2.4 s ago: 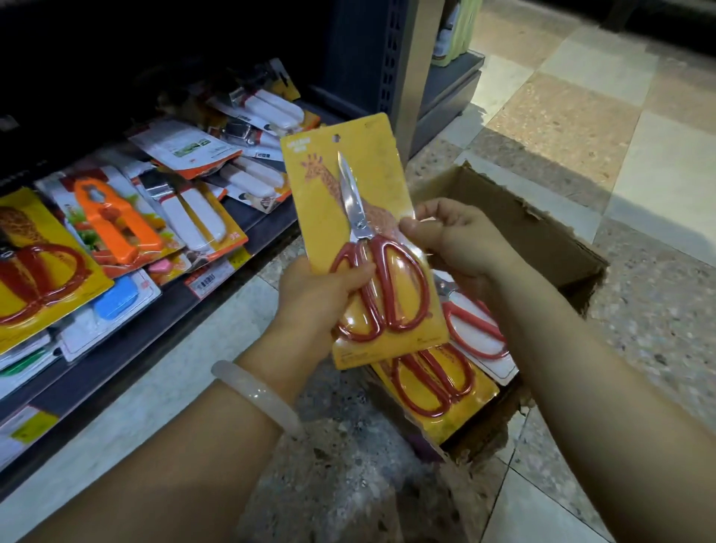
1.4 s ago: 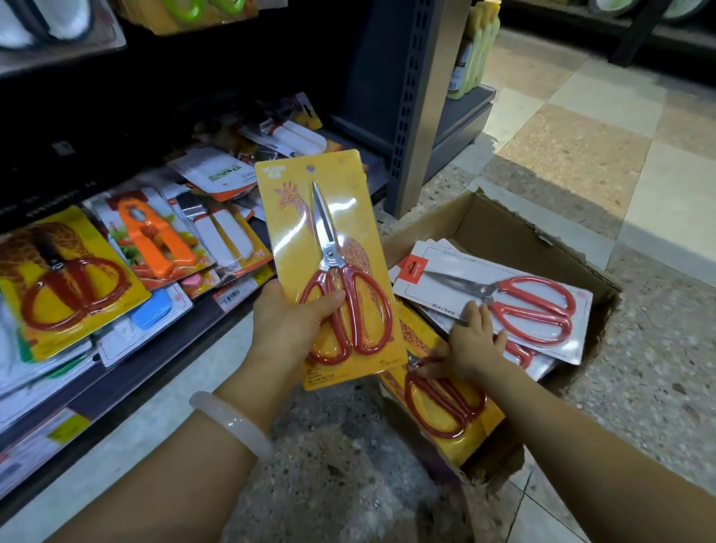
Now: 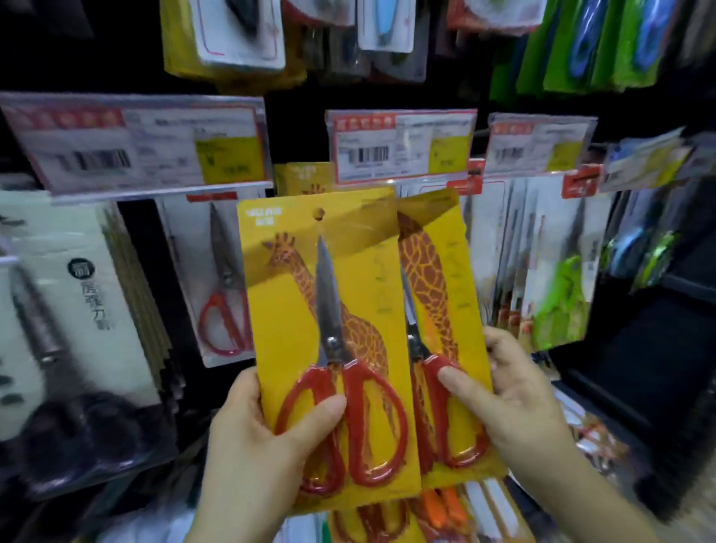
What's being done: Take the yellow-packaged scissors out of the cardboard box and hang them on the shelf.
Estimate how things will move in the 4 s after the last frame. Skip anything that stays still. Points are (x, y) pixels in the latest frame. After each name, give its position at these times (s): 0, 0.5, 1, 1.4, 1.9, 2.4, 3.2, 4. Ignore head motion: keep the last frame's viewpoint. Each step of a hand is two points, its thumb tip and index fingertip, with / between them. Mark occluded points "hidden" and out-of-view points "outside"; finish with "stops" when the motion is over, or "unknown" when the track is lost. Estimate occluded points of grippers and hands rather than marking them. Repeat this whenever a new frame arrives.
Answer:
red scissors in yellow giraffe-head pack: (331, 349) (312, 363) (312, 368) (375, 353) (384, 293) (350, 271) stops
red scissors in yellow giraffe-body pack: (439, 336) (406, 303) (379, 274) (357, 203) hidden hidden hidden hidden
left hand: (349, 401)/(314, 366) (335, 426)/(294, 386) (347, 412)/(309, 387) (407, 410)/(316, 326) (403, 344)/(322, 269) (397, 403)/(311, 351) outside outside
right hand: (443, 370)/(446, 341) (408, 329)/(403, 299) (380, 296)/(374, 286) (400, 392)/(429, 315) (412, 324)/(444, 247) (418, 386)/(422, 325) outside outside

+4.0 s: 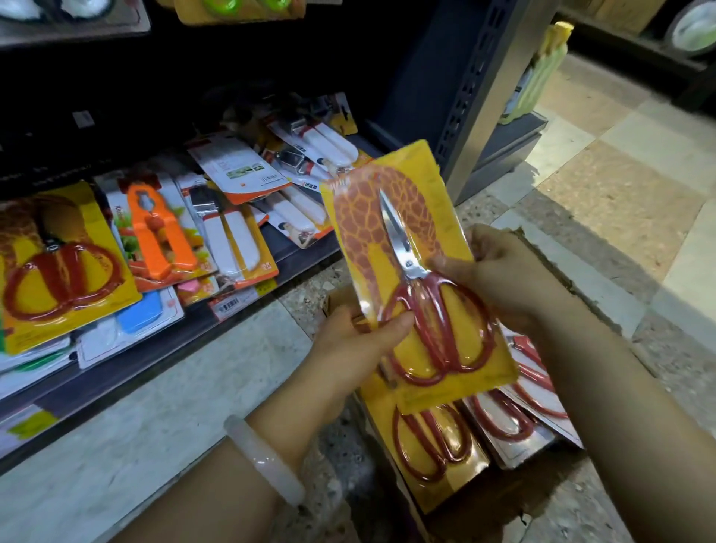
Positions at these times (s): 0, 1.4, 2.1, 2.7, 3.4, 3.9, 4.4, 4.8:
red scissors in yellow giraffe-body pack: (416, 278) (215, 149) outside outside outside outside outside outside
red scissors in yellow giraffe-head pack: (427, 439) (310, 81) hidden hidden hidden hidden hidden hidden
left hand: (414, 318)/(398, 309) (201, 192)/(149, 141) unknown
right hand: (423, 262)/(430, 254) (335, 159)/(372, 126) unknown

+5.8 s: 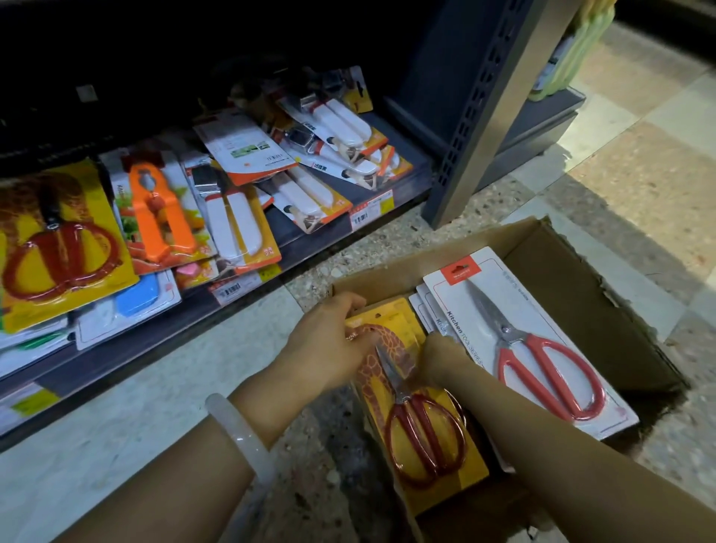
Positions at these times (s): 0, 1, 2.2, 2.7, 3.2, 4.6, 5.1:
red scissors in yellow giraffe-body pack: (412, 401) (330, 262) (307, 245) outside hidden hidden hidden
red scissors in yellow giraffe-head pack: hidden (419, 398) (452, 368) (207, 87) hidden hidden hidden
left hand: (381, 329)/(366, 294) (341, 286)/(320, 257) (319, 265)/(291, 242) (64, 172)/(3, 117) unknown
right hand: (398, 389)/(424, 356) (404, 353)/(425, 341) (430, 343)/(443, 310) (278, 155)/(298, 111) unknown

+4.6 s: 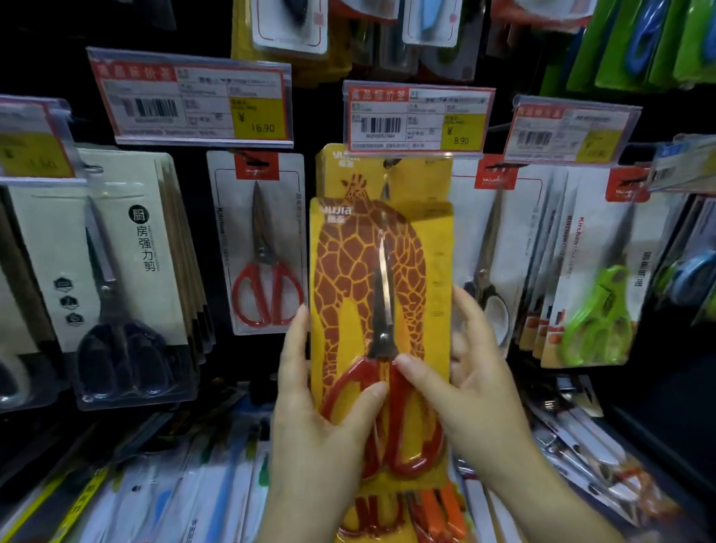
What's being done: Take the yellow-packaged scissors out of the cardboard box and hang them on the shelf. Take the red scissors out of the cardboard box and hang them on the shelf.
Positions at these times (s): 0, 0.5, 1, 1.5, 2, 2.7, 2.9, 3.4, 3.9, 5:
red scissors in yellow giraffe-body pack: (381, 341) (404, 284) (398, 277) (382, 262) stops
red scissors in white pack: hidden hidden hidden hidden hidden hidden hidden outside outside (664, 521)
left hand: (390, 379)/(311, 297) (406, 317)/(340, 241) (398, 315)/(325, 233) (386, 308)/(321, 240) outside/(454, 499) outside outside outside outside (530, 535)/(501, 478)
right hand: (394, 354)/(429, 276) (418, 292)/(477, 203) (414, 290)/(470, 205) (380, 294)/(419, 220) (499, 535)/(487, 501) outside outside outside outside outside/(703, 520)

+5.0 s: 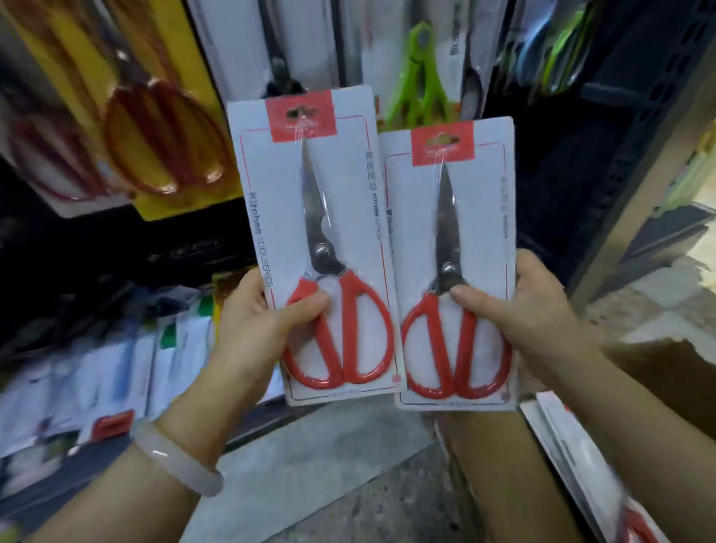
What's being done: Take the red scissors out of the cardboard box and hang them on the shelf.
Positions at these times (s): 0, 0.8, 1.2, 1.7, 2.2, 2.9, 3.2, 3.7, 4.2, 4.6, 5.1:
red scissors in white pack: (320, 252) outside outside outside outside outside outside outside outside stops
red scissors in white pack: (450, 269) (0, 177) outside outside outside hidden hidden hidden hidden hidden hidden
red scissors in white pack: (593, 476) (593, 476) (593, 476) (593, 476) (593, 476) (593, 476) (593, 476) (593, 476) (593, 476) (593, 476) (659, 488)
left hand: (333, 305)/(314, 271) outside outside outside outside outside outside outside (202, 304)/(173, 250) (420, 363)/(416, 317) (569, 492)/(567, 457)
right hand: (451, 288)/(477, 259) (11, 222)/(13, 161) outside outside outside/(4, 116) outside outside outside (217, 303)/(209, 259) (470, 349)/(464, 318) (626, 478)/(647, 447)

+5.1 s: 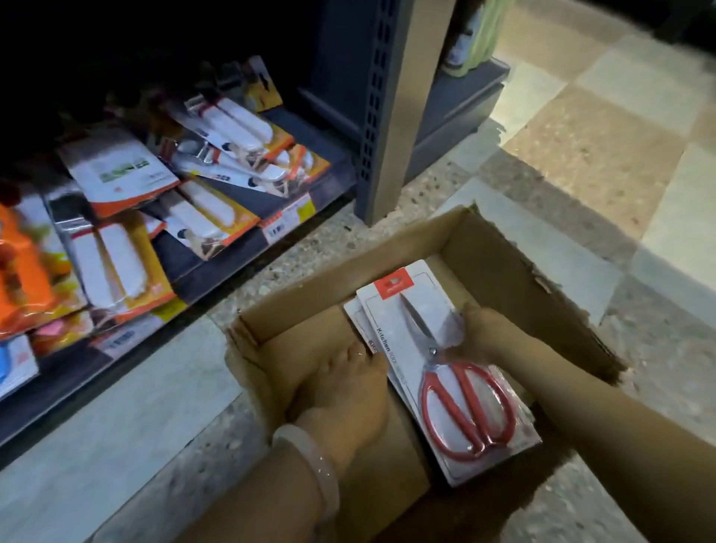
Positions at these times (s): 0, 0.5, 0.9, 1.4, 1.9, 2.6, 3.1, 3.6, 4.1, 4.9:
red scissors in white pack: (442, 364) (461, 352) (458, 353) (357, 301) (216, 275) hidden hidden hidden hidden hidden
red scissors in white pack: hidden (378, 314) (378, 314) (448, 370) (442, 306) hidden hidden hidden hidden hidden
left hand: (381, 386)/(383, 349) (474, 384)/(432, 363) (455, 363)/(413, 332) (362, 317)/(311, 289) (261, 293)/(203, 249) unknown
right hand: (430, 351)/(450, 314) (464, 335)/(458, 319) (479, 301)/(467, 303) (433, 374)/(456, 343) (459, 351)/(461, 293) unknown

